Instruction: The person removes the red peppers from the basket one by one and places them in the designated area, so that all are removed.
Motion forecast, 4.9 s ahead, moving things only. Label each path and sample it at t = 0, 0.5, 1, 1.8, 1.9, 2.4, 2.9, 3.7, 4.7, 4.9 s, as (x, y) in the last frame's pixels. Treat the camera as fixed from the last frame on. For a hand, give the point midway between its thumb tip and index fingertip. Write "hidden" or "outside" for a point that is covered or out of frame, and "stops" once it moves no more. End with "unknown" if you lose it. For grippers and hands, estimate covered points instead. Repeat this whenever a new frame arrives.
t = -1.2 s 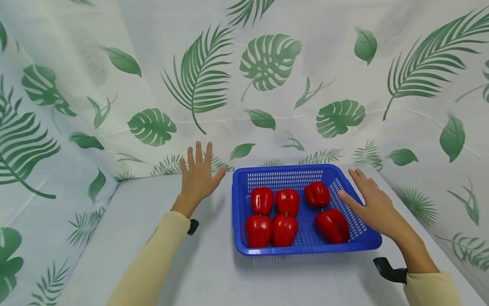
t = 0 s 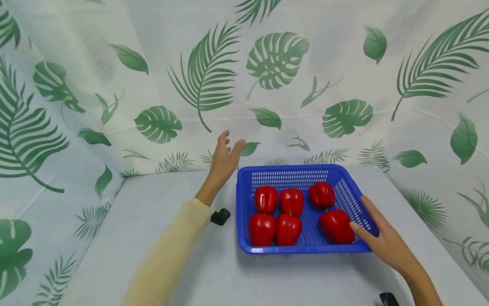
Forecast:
red bell pepper: (266, 200) (266, 200) (266, 200) (269, 198) (269, 198) (274, 198) (273, 192) (257, 178) (219, 182) (218, 186)
left hand: (244, 135) (270, 156) (279, 169) (284, 192) (283, 193) (285, 193) (284, 184) (267, 171) (229, 174) (228, 178)

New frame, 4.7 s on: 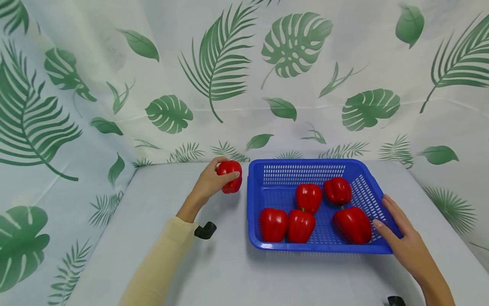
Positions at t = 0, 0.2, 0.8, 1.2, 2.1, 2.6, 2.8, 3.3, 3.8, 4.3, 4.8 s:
red bell pepper: (230, 177) (229, 180) (229, 187) (229, 188) (233, 187) stops
left hand: (240, 168) (239, 172) (239, 179) (239, 181) (235, 150) (251, 142) (261, 146) (286, 168) (296, 180) (303, 194) (297, 213)

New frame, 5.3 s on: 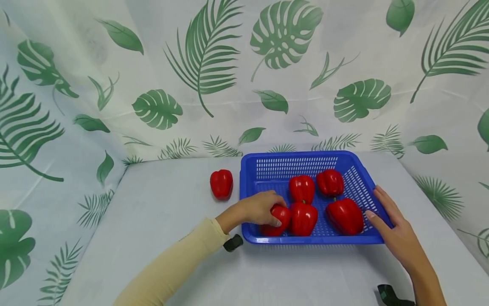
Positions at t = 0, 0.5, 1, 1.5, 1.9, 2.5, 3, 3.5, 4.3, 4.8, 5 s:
red bell pepper: (277, 220) (280, 216) (277, 208) (270, 201) (263, 200) (243, 200) (227, 202) (218, 211) (217, 221) (222, 219) (223, 220)
left hand: (290, 216) (295, 210) (289, 199) (282, 191) (275, 188) (255, 187) (238, 190) (229, 199) (229, 211) (229, 208) (226, 202)

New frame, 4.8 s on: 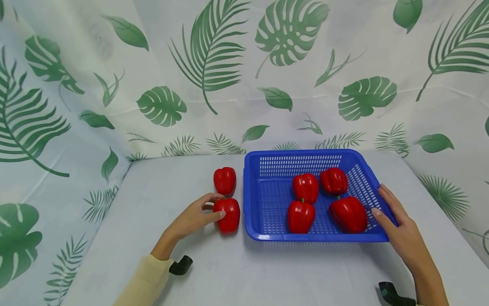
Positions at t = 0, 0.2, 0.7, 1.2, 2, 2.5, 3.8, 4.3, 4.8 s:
left hand: (233, 206) (230, 200) (222, 169) (237, 141) (275, 127) (295, 133) (317, 159) unknown

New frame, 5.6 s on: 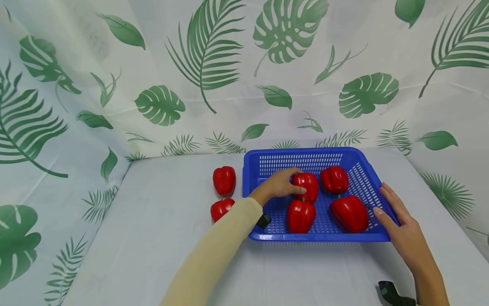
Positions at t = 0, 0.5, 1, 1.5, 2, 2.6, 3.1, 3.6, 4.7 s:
red bell pepper: (306, 188) (305, 186) (303, 181) (301, 179) (296, 175) (280, 171) (266, 167) (252, 165) (211, 169)
left hand: (312, 182) (311, 179) (308, 174) (305, 170) (302, 165) (284, 159) (272, 155) (256, 152) (212, 158)

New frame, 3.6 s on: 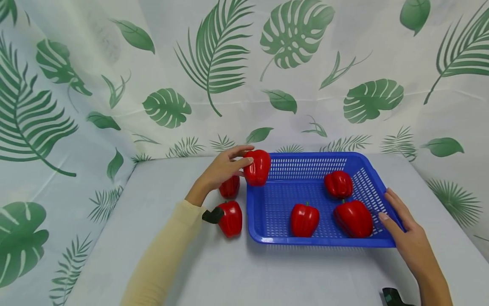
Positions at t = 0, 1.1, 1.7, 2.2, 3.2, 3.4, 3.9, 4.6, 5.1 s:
red bell pepper: (257, 167) (216, 170) (204, 177) (203, 181) stops
left hand: (261, 155) (217, 160) (206, 168) (205, 172) (207, 172) (205, 168) (192, 152) (204, 139) (226, 134)

